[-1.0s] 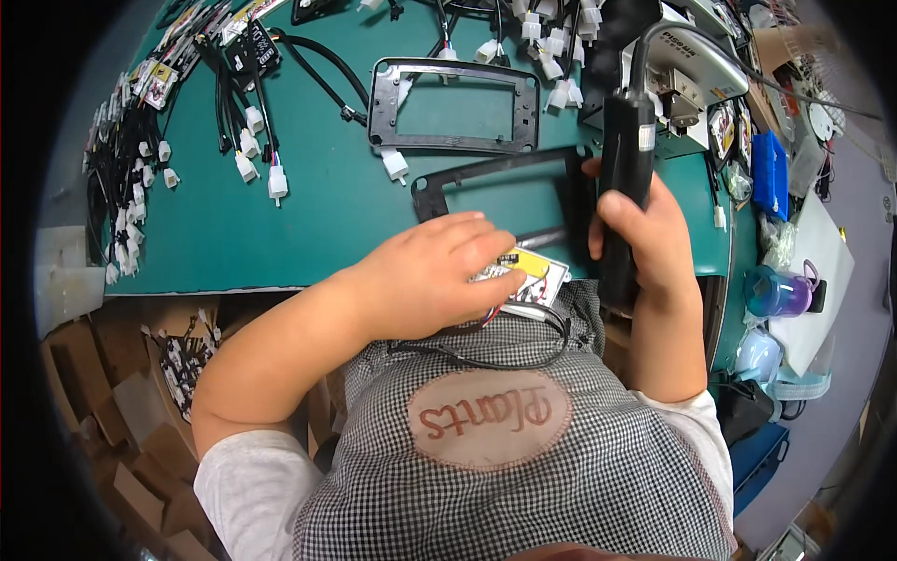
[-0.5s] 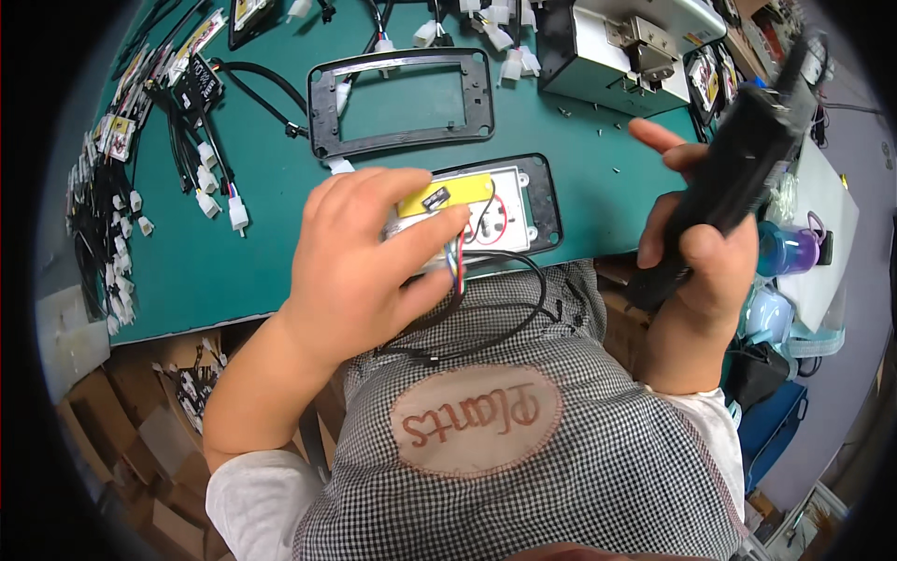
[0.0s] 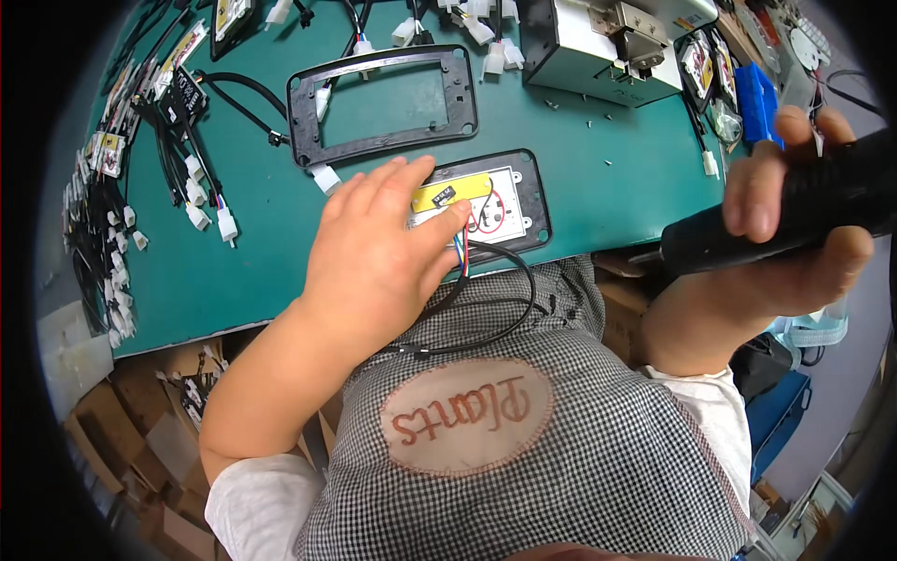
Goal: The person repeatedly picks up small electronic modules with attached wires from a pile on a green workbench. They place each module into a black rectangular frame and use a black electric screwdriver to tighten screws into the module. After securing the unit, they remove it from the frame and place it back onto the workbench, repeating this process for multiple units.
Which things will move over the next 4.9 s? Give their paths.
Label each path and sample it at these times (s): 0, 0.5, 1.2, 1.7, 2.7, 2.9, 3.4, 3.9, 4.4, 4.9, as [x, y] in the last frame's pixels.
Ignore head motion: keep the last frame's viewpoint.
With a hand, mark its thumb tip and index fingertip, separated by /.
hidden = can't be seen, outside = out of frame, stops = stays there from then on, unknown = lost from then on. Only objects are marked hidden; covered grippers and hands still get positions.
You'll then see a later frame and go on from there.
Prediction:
black electric screwdriver: [792, 210] [801, 107] [769, 114] [716, 115] [787, 88] [778, 87] [719, 190] [708, 204] [807, 99] [767, 80]
white and yellow electronic module with wires: [454, 210] [488, 188] stops
black rectangular plastic frame: [453, 212] [485, 188] stops
left hand: [438, 258]/[465, 209] [462, 234]/[491, 184] [461, 233]/[494, 181] [461, 233]/[491, 182] [464, 237]/[489, 184] [461, 236]/[491, 184] [451, 231]/[493, 180] [461, 232]/[491, 185] [460, 236]/[491, 183] [456, 238]/[490, 178]

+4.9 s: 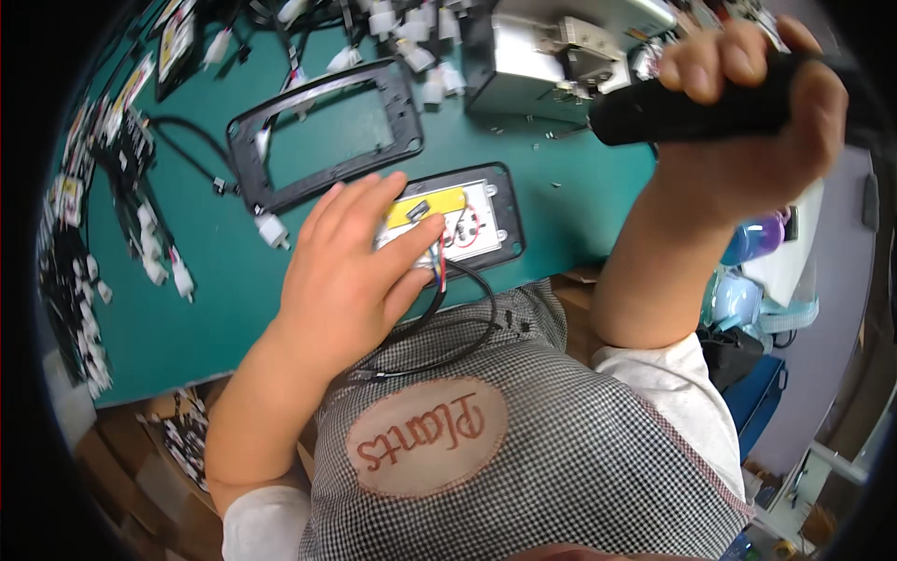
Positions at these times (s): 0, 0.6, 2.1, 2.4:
black electric screwdriver: [729, 104] [435, 324] [810, 329] [749, 231]
white and yellow electronic module with wires: [435, 224] [409, 231] outside hidden
black rectangular plastic frame: [430, 226] [410, 233] outside hidden
left hand: [405, 278]/[434, 217] [380, 278]/[369, 200] [228, 24]/outside unknown
right hand: [845, 142]/[794, 29] [558, 475]/[405, 202] unknown

